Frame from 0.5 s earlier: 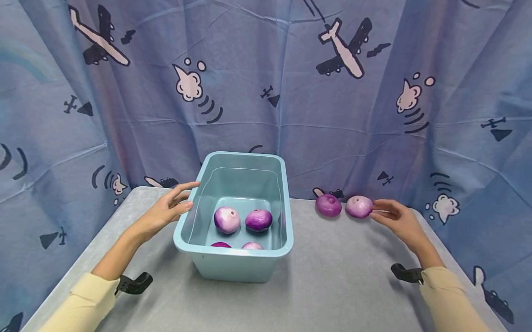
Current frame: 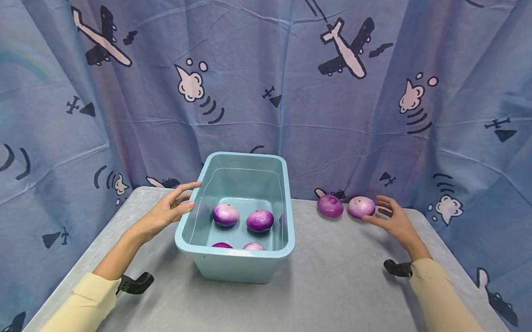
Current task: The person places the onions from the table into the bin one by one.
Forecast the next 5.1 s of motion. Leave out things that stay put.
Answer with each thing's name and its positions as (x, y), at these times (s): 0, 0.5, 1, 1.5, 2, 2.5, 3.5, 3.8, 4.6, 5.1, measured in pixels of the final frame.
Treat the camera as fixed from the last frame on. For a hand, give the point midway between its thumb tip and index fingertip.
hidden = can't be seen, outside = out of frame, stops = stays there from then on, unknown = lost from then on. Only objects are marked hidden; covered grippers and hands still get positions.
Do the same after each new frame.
pale purple-white onion: (362, 207) (361, 207) (362, 207) (367, 208) (370, 208) (368, 207) (356, 204) (345, 203) (312, 191) (295, 185)
right hand: (380, 206) (372, 204) (372, 205) (377, 207) (382, 206) (380, 205) (370, 204) (359, 203) (326, 190) (308, 185)

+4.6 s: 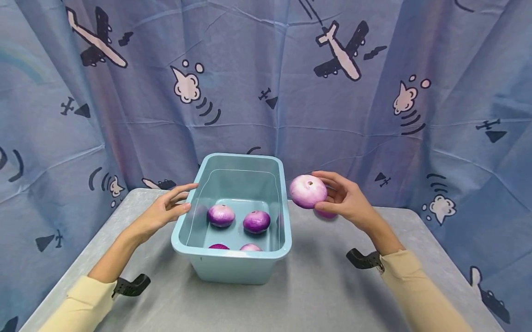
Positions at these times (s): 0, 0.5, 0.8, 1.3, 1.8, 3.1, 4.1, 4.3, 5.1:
pale purple-white onion: (308, 192) (291, 186) (280, 187) (253, 232) stops
right hand: (322, 191) (304, 186) (294, 187) (295, 190) (315, 195) (349, 203) (336, 204) (336, 205) (344, 207)

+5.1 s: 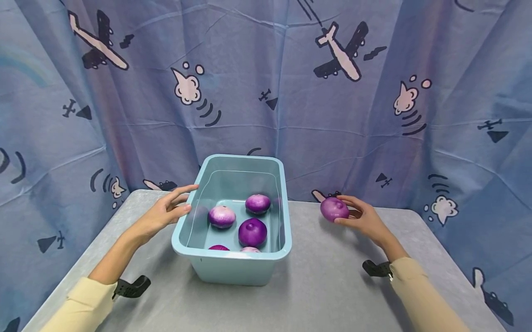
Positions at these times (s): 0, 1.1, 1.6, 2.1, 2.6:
glossy purple onion: (334, 209) (328, 203) (311, 196) (296, 190) (275, 192)
right hand: (344, 208) (341, 201) (324, 195) (308, 190) (290, 190)

